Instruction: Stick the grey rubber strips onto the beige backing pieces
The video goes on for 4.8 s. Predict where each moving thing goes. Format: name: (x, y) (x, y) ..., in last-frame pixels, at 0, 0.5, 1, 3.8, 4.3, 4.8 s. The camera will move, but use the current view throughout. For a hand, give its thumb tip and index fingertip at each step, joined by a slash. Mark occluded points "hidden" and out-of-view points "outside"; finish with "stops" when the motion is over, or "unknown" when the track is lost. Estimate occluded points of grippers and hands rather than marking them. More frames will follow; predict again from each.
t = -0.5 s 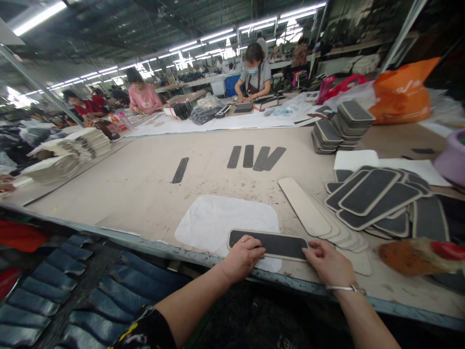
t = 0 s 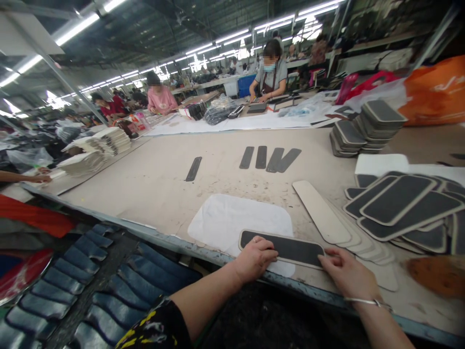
grey strip on beige backing: (282, 249) (276, 245) (274, 246) hidden (347, 172) (384, 194)
right hand: (320, 255)/(326, 253) (298, 256)/(307, 238) (299, 266)/(307, 243) unknown

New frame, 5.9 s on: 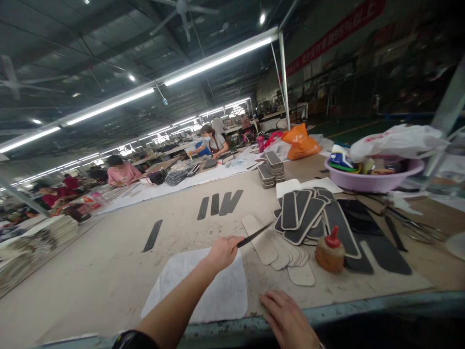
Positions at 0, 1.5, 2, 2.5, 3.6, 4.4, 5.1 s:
beige backing piece: (253, 236) hidden (230, 283) (226, 284) (220, 291) (225, 284) (230, 292)
grey rubber strip: (235, 201) (232, 198) (241, 215) (217, 302) (185, 323) (213, 309) (228, 290)
left hand: (234, 247)/(244, 240) (234, 214)/(231, 213) (227, 223)/(228, 225) (192, 305)/(188, 310) (161, 329)/(160, 333) (176, 310)/(175, 316) (194, 296)/(196, 300)

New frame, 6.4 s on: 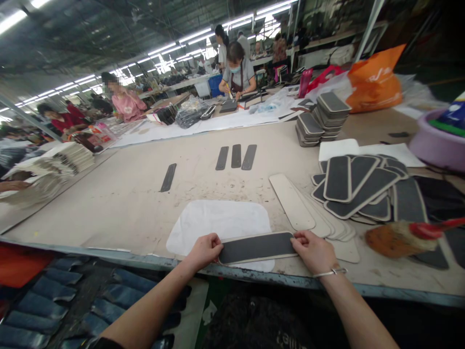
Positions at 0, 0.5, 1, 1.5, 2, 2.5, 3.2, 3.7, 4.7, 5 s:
left hand: (222, 246)/(220, 249) (221, 248)/(221, 240) (222, 246)/(221, 243) (222, 244)/(221, 242) (221, 243)/(222, 243) (221, 243)/(221, 243) (222, 244)/(221, 243) (221, 244)/(221, 241) (220, 243)/(221, 241) (224, 254)/(225, 239)
right hand: (294, 239)/(295, 239) (293, 241)/(296, 239) (294, 241)/(296, 239) (295, 240)/(294, 239) (294, 240)/(294, 239) (295, 239)/(294, 238) (295, 239)/(294, 238) (298, 239)/(298, 228) (279, 253)/(285, 232) (277, 254)/(284, 233)

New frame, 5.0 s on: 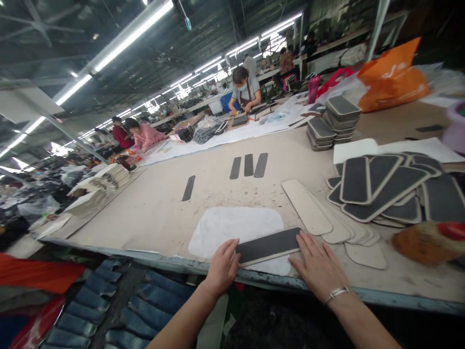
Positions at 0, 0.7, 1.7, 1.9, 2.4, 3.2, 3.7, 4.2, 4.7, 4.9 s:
beige backing piece: (268, 247) (273, 247) (276, 250) (285, 249) (295, 248) (293, 251) stops
grey rubber strip: (268, 246) (274, 246) (276, 250) (285, 249) (295, 248) (293, 250) stops
left hand: (240, 254)/(241, 240) (251, 276)/(253, 253) (254, 251)/(250, 249) (251, 238)/(253, 239) (259, 241)/(262, 239) (256, 257)/(262, 251) (258, 254)/(262, 255) (257, 254)/(262, 256) (255, 255)/(262, 253) (257, 261)/(270, 260)
right hand: (293, 257)/(299, 237) (265, 263)/(269, 238) (319, 243)/(315, 238) (331, 242)/(325, 246) (346, 242)/(339, 243) (328, 248)/(330, 249) stops

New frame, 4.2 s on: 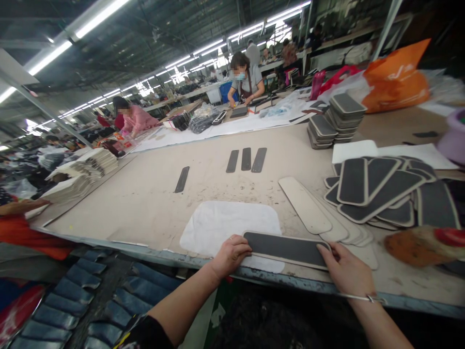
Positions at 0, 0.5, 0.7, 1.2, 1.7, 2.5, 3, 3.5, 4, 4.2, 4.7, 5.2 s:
beige backing piece: (286, 251) (282, 249) (281, 250) (279, 251) (278, 249) (288, 242) (286, 243) (287, 237) (337, 159) (377, 165) stops
grey rubber strip: (286, 250) (282, 248) (281, 249) (279, 250) (278, 248) (289, 241) (287, 242) (287, 236) (335, 157) (377, 165) stops
left hand: (251, 252)/(255, 253) (249, 253)/(256, 251) (250, 259)/(264, 259) (268, 259)/(274, 263) (270, 258)/(273, 261) (261, 233)/(259, 231) unknown
right hand: (319, 246)/(322, 248) (319, 246)/(321, 247) (319, 246)/(321, 247) (319, 245)/(320, 247) (324, 247)/(321, 244) (368, 250)/(352, 243) (374, 252)/(352, 254) (394, 258)/(359, 241) (357, 258)/(336, 245) (368, 259)/(347, 251) outside/(451, 261) (354, 256)/(349, 247)

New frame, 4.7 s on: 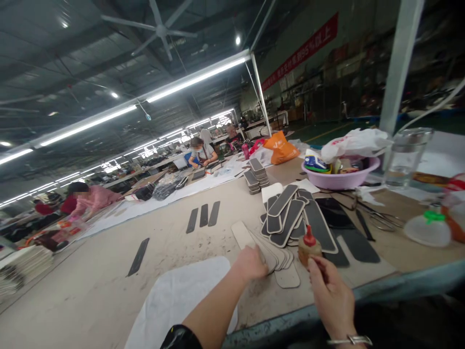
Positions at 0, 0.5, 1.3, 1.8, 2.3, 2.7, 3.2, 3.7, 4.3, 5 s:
beige backing piece: (246, 241) (246, 239) (221, 291) stops
grey rubber strip: (214, 213) (214, 213) (214, 213) (214, 213) (218, 211) (211, 264) (218, 314) (222, 294) stops
left hand: (265, 265)/(257, 252) (239, 265)/(242, 263) (192, 265)/(195, 266) (217, 226)/(214, 225) (213, 220)/(214, 222) (186, 272)/(186, 280) (170, 329)/(173, 335) (188, 302)/(184, 300) (191, 306)/(189, 296) (192, 303)/(189, 296)
right hand: (313, 264)/(314, 259) (279, 281)/(278, 274) unknown

